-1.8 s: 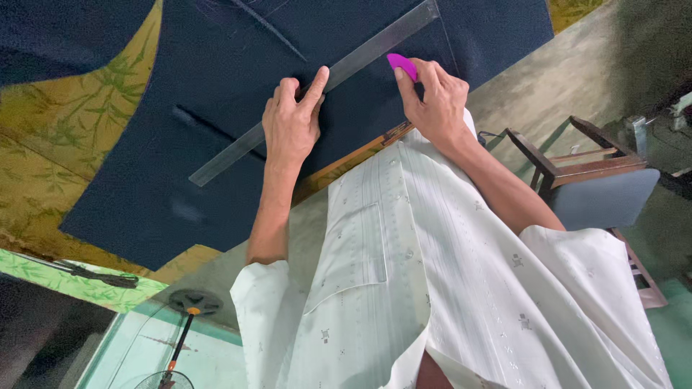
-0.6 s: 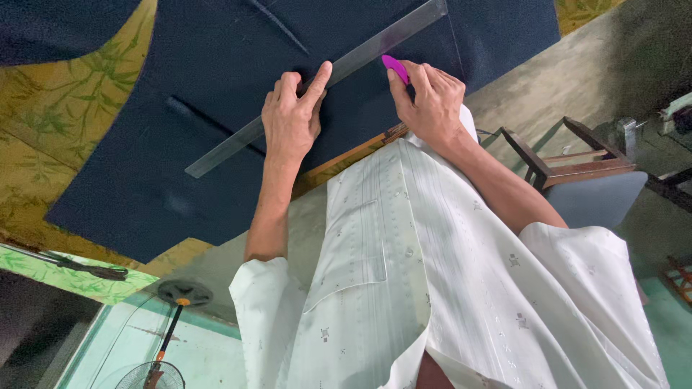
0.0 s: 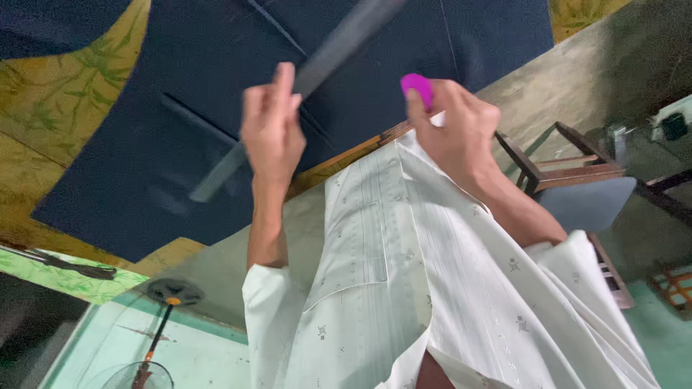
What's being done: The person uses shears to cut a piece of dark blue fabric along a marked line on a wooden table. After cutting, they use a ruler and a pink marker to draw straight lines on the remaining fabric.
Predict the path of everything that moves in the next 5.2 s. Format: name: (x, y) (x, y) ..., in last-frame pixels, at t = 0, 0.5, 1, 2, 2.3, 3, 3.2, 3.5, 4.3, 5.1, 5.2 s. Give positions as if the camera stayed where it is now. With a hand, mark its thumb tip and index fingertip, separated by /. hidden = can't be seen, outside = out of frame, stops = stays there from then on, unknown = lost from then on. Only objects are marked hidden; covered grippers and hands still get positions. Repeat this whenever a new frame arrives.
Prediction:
clear plastic ruler: (301, 86) (265, 80) (317, 60) (317, 60) (319, 65) (306, 126) (321, 125) (327, 129) stops
pink tailor's chalk: (417, 90) (447, 82) (433, 89) (335, 43) (348, 81) (373, 124) (344, 125) (337, 107) (345, 96) (346, 89) (346, 89)
left hand: (295, 99)/(287, 73) (291, 118)/(290, 113) (328, 86)/(324, 86) (327, 83)/(321, 87) (330, 86)/(323, 90) (322, 166)/(301, 155) (335, 163)/(316, 155) (346, 159)/(326, 150) stops
right hand: (412, 93)/(419, 85) (454, 82)/(442, 79) (432, 89)/(435, 93) (335, 51)/(338, 18) (347, 91)/(350, 68) (372, 126)/(373, 118) (342, 131)/(345, 118) (333, 119)/(340, 103) (341, 110)/(347, 93) (343, 101)/(348, 84) (343, 100)/(346, 83)

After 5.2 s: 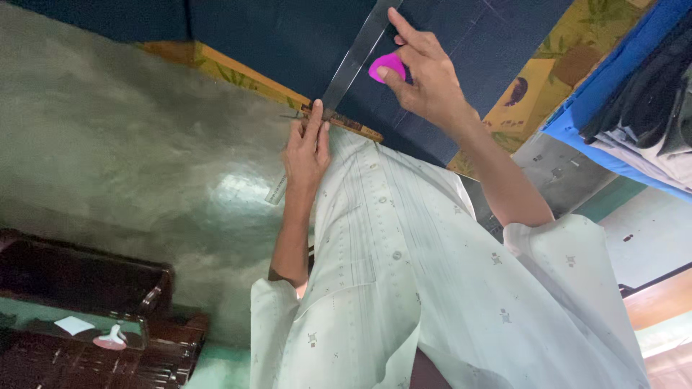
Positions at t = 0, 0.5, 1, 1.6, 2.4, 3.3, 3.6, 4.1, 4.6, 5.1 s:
clear plastic ruler: (336, 91) (323, 101) (323, 100) (324, 95) (326, 93) (326, 93) (298, 89) (304, 77) (335, 51) (329, 39)
pink tailor's chalk: (387, 68) (421, 101) (414, 100) (396, 66) (381, 50) (375, 49) (396, 62) (488, 69) (471, 80) (455, 69)
left hand: (326, 127)/(319, 102) (321, 123)/(310, 101) (320, 123)/(309, 101) (319, 121)/(310, 98) (319, 123)/(310, 98) (318, 123)/(311, 98) (290, 123)/(276, 102) (328, 98)/(329, 94) (349, 65)/(353, 69) (343, 51)/(346, 57)
right hand: (378, 75)/(391, 63) (415, 102)/(418, 96) (406, 105)/(414, 98) (391, 70)/(395, 59) (375, 55)/(375, 41) (375, 53)/(374, 45) (396, 67)/(397, 58) (486, 71)/(485, 65) (471, 83)/(468, 77) (454, 71)/(452, 66)

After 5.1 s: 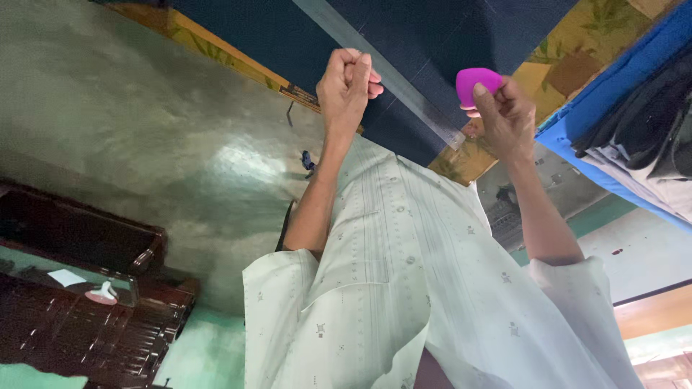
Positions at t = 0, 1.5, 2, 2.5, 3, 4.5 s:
clear plastic ruler: (351, 41) (346, 39) (346, 36) (344, 37) (292, 67) (351, 133)
pink tailor's chalk: (478, 86) (426, 43) (375, 21) (370, 32) (542, 104) (466, 60)
left hand: (365, 56)/(367, 61) (360, 53)/(361, 58) (360, 51)/(359, 57) (359, 51)/(358, 57) (297, 90)/(292, 67) (350, 149)/(347, 129)
right hand: (478, 89)/(475, 82) (424, 51)/(435, 21) (379, 33)/outside (378, 44)/(370, 21) (537, 112)/(563, 85) (460, 68)/(468, 55)

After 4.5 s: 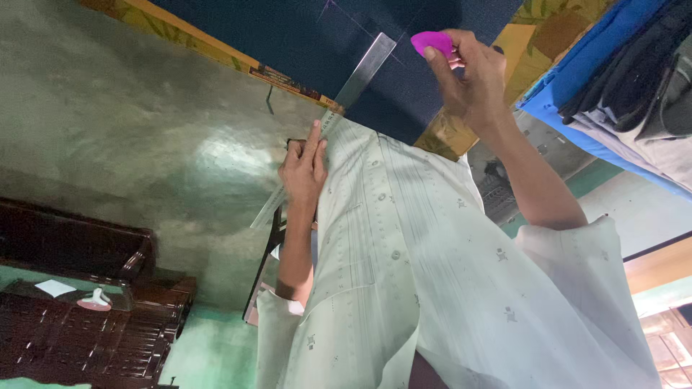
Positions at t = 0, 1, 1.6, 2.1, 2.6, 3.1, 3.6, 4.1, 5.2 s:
clear plastic ruler: (322, 128) (323, 131) (305, 79) (346, 46) (346, 44) (342, 47) (343, 48) (342, 49) (340, 44)
pink tailor's chalk: (432, 44) (407, 41) (480, 50) (474, 53) (464, 54) (457, 49) (455, 51) (457, 42) (380, 25)
left hand: (323, 144)/(317, 124) (323, 143)/(317, 123) (269, 79)/(270, 75) (343, 49)/(347, 57) (343, 47)/(345, 57) (341, 47)/(345, 56) (343, 49)/(345, 59) (345, 50)/(347, 60) (349, 50)/(349, 61)
right hand: (427, 53)/(434, 39) (403, 47)/(407, 33) (478, 52)/(481, 42) (474, 53)/(474, 45) (463, 56)/(465, 48) (454, 50)/(459, 44) (452, 53)/(458, 47) (453, 46)/(456, 37) (380, 32)/(382, 12)

